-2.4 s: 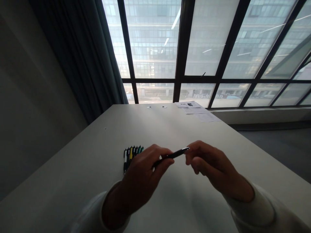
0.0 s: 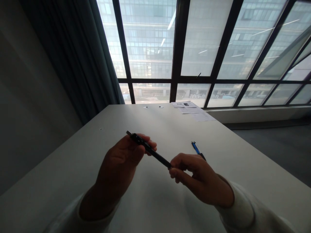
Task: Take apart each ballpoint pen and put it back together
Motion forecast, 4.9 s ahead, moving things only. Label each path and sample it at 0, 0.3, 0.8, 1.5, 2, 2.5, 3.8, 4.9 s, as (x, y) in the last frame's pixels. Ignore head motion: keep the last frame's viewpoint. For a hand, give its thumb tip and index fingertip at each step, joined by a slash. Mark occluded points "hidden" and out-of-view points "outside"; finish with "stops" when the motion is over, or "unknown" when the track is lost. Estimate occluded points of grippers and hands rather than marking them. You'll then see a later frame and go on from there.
black ballpoint pen (barrel): (150, 150) (154, 149) (170, 162) (171, 166) (170, 165) (171, 166) (165, 165) (163, 166)
left hand: (145, 145)/(146, 140) (150, 150)/(146, 144) (172, 167)/(174, 163) (173, 171)/(177, 170) (172, 171)/(178, 168) (169, 169)/(169, 169) (170, 169)/(172, 164) (168, 167)/(170, 167)
right hand: (172, 173)/(173, 176) (185, 155)/(182, 160) (177, 163)/(177, 169) (173, 165)/(179, 175) (174, 166)/(176, 173) (175, 170)/(170, 167) (177, 167)/(172, 160) (181, 163)/(180, 161)

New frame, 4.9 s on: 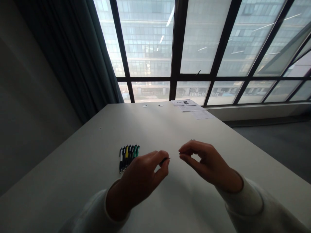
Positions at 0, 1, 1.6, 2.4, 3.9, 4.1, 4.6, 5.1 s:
black ballpoint pen (barrel): (163, 161) (166, 162) (174, 168) (167, 168) (169, 168) (170, 168) (169, 169) (167, 171)
thin ink refill: (169, 158) (172, 159) (175, 161) (178, 164) (177, 165) (178, 166) (177, 166) (179, 168)
silver pen tip cone: (180, 153) (186, 169) (187, 169) stops
small pen spring: hidden hidden (180, 167) (191, 161) (194, 172) stops
left hand: (167, 163)/(170, 162) (172, 164)/(173, 163) (178, 172)/(178, 171) (172, 167)/(173, 171) (172, 167)/(171, 171) (172, 167)/(171, 171) (171, 168)/(170, 172) (172, 171)/(171, 174)
right hand: (181, 158)/(180, 156) (186, 169)/(186, 165) (184, 170)/(183, 170) (194, 161)/(198, 163) (197, 176)/(200, 181) (199, 177)/(201, 182) (193, 165)/(197, 170) (188, 170)/(189, 171)

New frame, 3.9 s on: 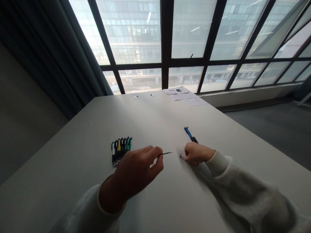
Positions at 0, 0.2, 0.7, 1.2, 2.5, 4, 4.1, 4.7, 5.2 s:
black ballpoint pen (barrel): (156, 157) (157, 157) (157, 158) (155, 160) (141, 162) (165, 166) (166, 167) (170, 171) (170, 172)
thin ink refill: (167, 153) (167, 154) (167, 154) (169, 156) (172, 165) (180, 170) stops
left hand: (159, 156)/(159, 160) (159, 156)/(159, 160) (158, 157)/(158, 161) (160, 160)/(159, 163) (161, 162)/(162, 158) (174, 189)/(178, 192) (174, 189)/(180, 192) (174, 196)/(183, 198) (167, 178)/(166, 174)
right hand: (188, 161)/(191, 165) (190, 161)/(192, 166) (183, 151)/(187, 155) (175, 158)/(177, 159) (178, 171)/(180, 174) (187, 160)/(193, 167) (189, 158)/(195, 165) (189, 162)/(191, 164) (189, 161)/(191, 164)

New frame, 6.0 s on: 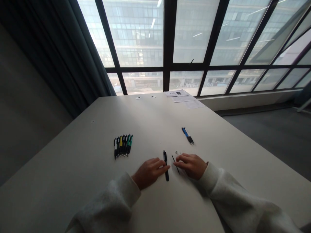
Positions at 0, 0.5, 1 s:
right hand: (180, 164)/(174, 165) (175, 169)/(173, 169) (175, 170)/(174, 172)

